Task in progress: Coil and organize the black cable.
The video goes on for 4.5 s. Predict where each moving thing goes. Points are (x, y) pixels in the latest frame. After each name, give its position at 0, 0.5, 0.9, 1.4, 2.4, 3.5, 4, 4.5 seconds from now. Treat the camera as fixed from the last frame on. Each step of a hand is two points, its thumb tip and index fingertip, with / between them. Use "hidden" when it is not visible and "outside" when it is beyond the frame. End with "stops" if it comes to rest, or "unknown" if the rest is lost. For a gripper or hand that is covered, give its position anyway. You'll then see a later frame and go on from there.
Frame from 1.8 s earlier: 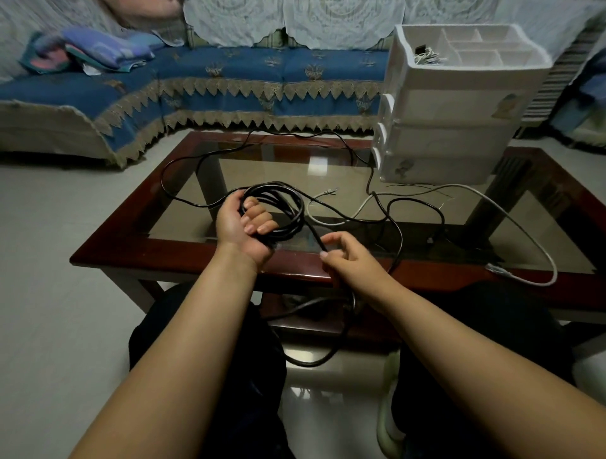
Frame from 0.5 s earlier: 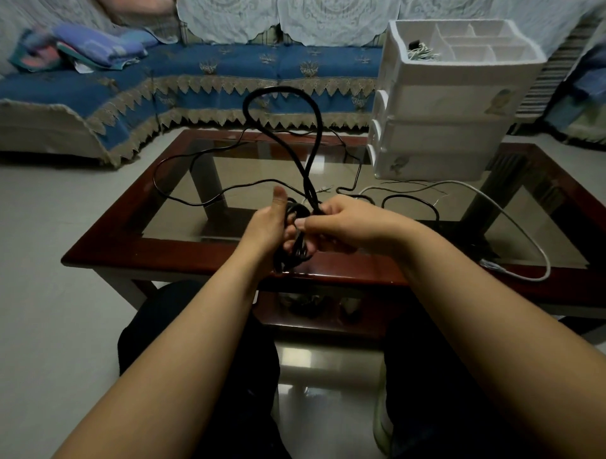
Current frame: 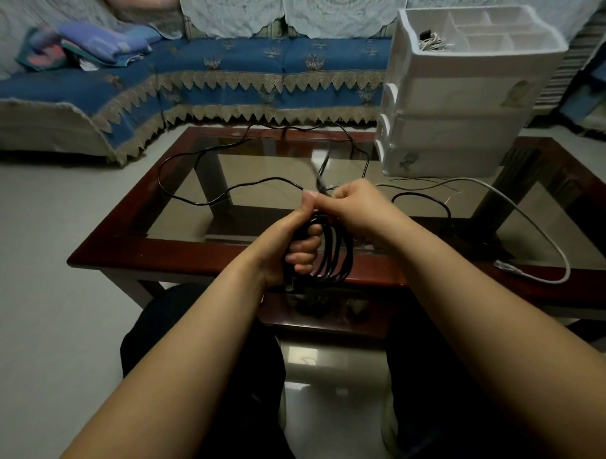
long black cable: (327, 248) (319, 233) (322, 242) (292, 256) (278, 215) (260, 216) (242, 210) (299, 231)
left hand: (311, 192)/(314, 234) (292, 181)/(296, 219) (306, 196)/(291, 232) (272, 208)/(256, 245) (236, 174)/(242, 209) (214, 187)/(231, 213) (193, 185)/(207, 208) (288, 188)/(275, 223)
right hand: (305, 191)/(331, 215) (316, 226)/(307, 229) (321, 211)/(318, 224) (379, 217)/(386, 211) (393, 195)/(334, 200) (431, 176)/(411, 184) (373, 242)/(373, 258) (317, 215)/(315, 198)

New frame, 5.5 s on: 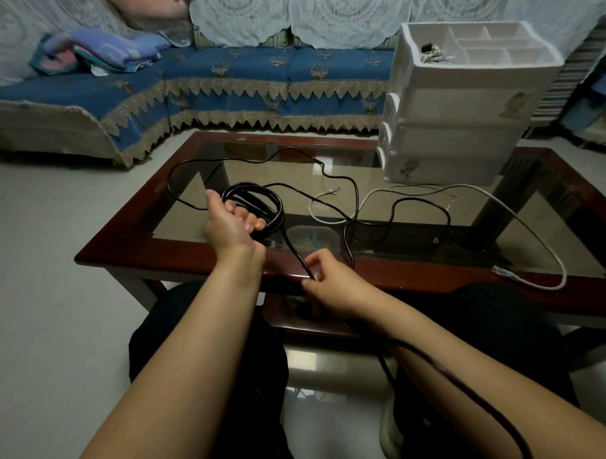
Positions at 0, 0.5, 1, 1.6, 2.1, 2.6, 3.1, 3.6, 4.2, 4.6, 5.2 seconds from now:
long black cable: (256, 206) (251, 199) (322, 240) (316, 246) (321, 241) (320, 244) (308, 251) (272, 238) (275, 232) (282, 233) (261, 225)
left hand: (213, 192)/(233, 210) (219, 172)/(242, 195) (325, 206)/(320, 248) (307, 198)/(300, 233) (307, 202)/(295, 231) (307, 202)/(293, 239) (303, 214)/(287, 243) (261, 198)/(263, 224) (267, 196)/(259, 223) (271, 193)/(269, 222) (246, 186)/(245, 215)
right hand: (301, 278)/(303, 263) (315, 282)/(310, 282) (328, 255)/(315, 265) (370, 196)/(345, 197) (311, 235)/(305, 238) (313, 236)/(316, 248) (370, 195)/(349, 220) (382, 198)/(375, 190) (386, 201)/(386, 207) (367, 223)/(373, 206) (352, 213)/(358, 211)

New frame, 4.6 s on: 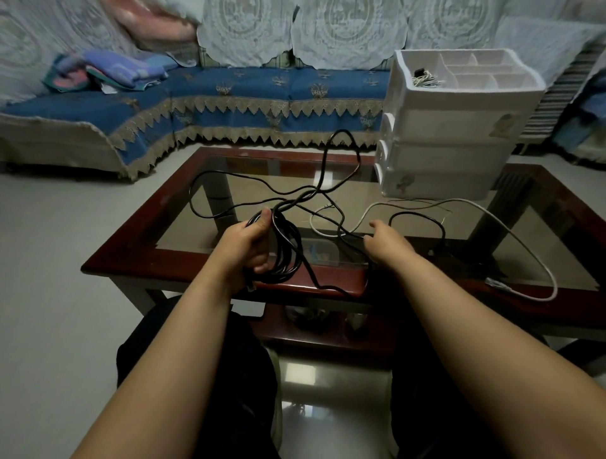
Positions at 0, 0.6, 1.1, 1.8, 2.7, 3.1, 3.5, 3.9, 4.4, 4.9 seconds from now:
long black cable: (282, 244) (262, 236) (274, 253) (310, 279) (313, 276) (317, 292) (319, 264) (269, 236) (303, 236) (328, 298)
left hand: (272, 207)/(270, 234) (249, 200)/(248, 227) (281, 219)/(273, 240) (329, 251)/(316, 270) (305, 232)/(285, 258) (316, 250)/(292, 275) (291, 223)/(282, 252) (224, 212)/(232, 239) (319, 223)/(315, 245) (318, 238)/(349, 278)
right hand: (364, 235)/(370, 219) (349, 225)/(355, 223) (326, 411)/(302, 366) (326, 256)/(314, 274) (363, 230)/(367, 201) (347, 250)/(343, 262) (340, 290)/(347, 293) (344, 285)/(346, 274) (320, 308)/(313, 284) (326, 288)/(326, 265)

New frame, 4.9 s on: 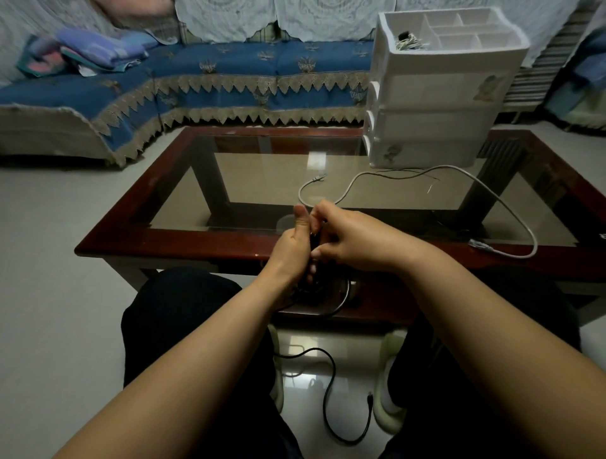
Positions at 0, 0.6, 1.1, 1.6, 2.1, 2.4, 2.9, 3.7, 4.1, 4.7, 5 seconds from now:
long black cable: (313, 260) (314, 255) (269, 220) (292, 230) (304, 226) (304, 228) (327, 258) (301, 212) (276, 214) (252, 211) (239, 214)
left hand: (301, 203)/(333, 242) (326, 224)/(316, 242) (275, 216)/(272, 205) (295, 208)/(293, 214) (304, 204)/(301, 217) (296, 208)/(284, 222) (323, 217)/(309, 241) (279, 180)/(271, 198) (251, 194)/(245, 211) (230, 191)/(236, 203) (215, 194)/(222, 203)
right hand: (311, 251)/(310, 228) (358, 213)/(353, 217) (367, 256)/(353, 242) (344, 248)/(339, 222) (320, 239)/(340, 219) (321, 237)/(326, 223) (351, 198)/(349, 201) (342, 236)/(341, 269) (316, 272)/(329, 257) (329, 247)/(333, 253) (353, 224)/(355, 225)

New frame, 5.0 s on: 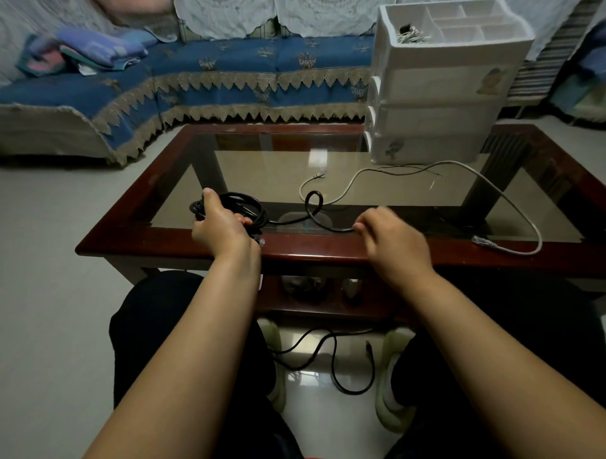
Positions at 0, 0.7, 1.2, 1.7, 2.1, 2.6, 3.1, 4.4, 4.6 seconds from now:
long black cable: (239, 212) (306, 224) (312, 237) (316, 251) (328, 262) (321, 260) (304, 236) (287, 219) (323, 256)
left hand: (214, 192)/(222, 201) (293, 176)/(302, 202) (296, 186)/(324, 227) (290, 199)/(326, 226) (339, 216)/(326, 255) (337, 219)/(318, 238) (305, 186)/(296, 212) (268, 169)/(271, 202) (312, 199)/(307, 235)
right hand: (354, 221)/(357, 222) (323, 269)/(324, 282) (308, 252)/(312, 270) (327, 216)/(320, 231) (369, 179)/(376, 184) (352, 223)/(339, 189) (333, 243)/(327, 254) (334, 294)/(351, 299) (355, 209)/(342, 201)

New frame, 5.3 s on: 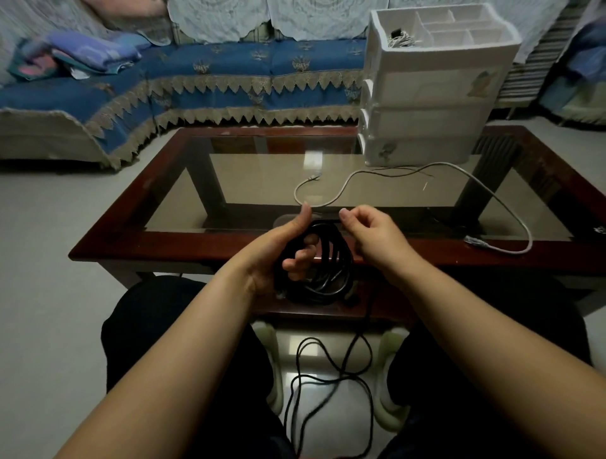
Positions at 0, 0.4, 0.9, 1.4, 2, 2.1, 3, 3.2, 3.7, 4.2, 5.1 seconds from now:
long black cable: (322, 261) (330, 253) (300, 230) (240, 201) (323, 258) (329, 258) (333, 274) (333, 267) (253, 207) (268, 226) (330, 271)
left hand: (314, 207)/(308, 244) (325, 232)/(328, 242) (280, 207)/(272, 219) (223, 165)/(230, 181) (301, 194)/(329, 246) (293, 194)/(335, 244) (328, 228)/(312, 254) (314, 215)/(315, 251) (216, 184)/(224, 204) (232, 181)/(255, 211) (311, 204)/(345, 227)
right hand: (337, 210)/(339, 227) (342, 202)/(313, 235) (342, 229)/(328, 243) (320, 278)/(310, 265) (315, 216)/(325, 213) (319, 209)/(334, 209) (317, 217)/(314, 239) (329, 209)/(312, 234) (332, 257)/(335, 243) (329, 246)/(321, 237) (311, 234)/(328, 231)

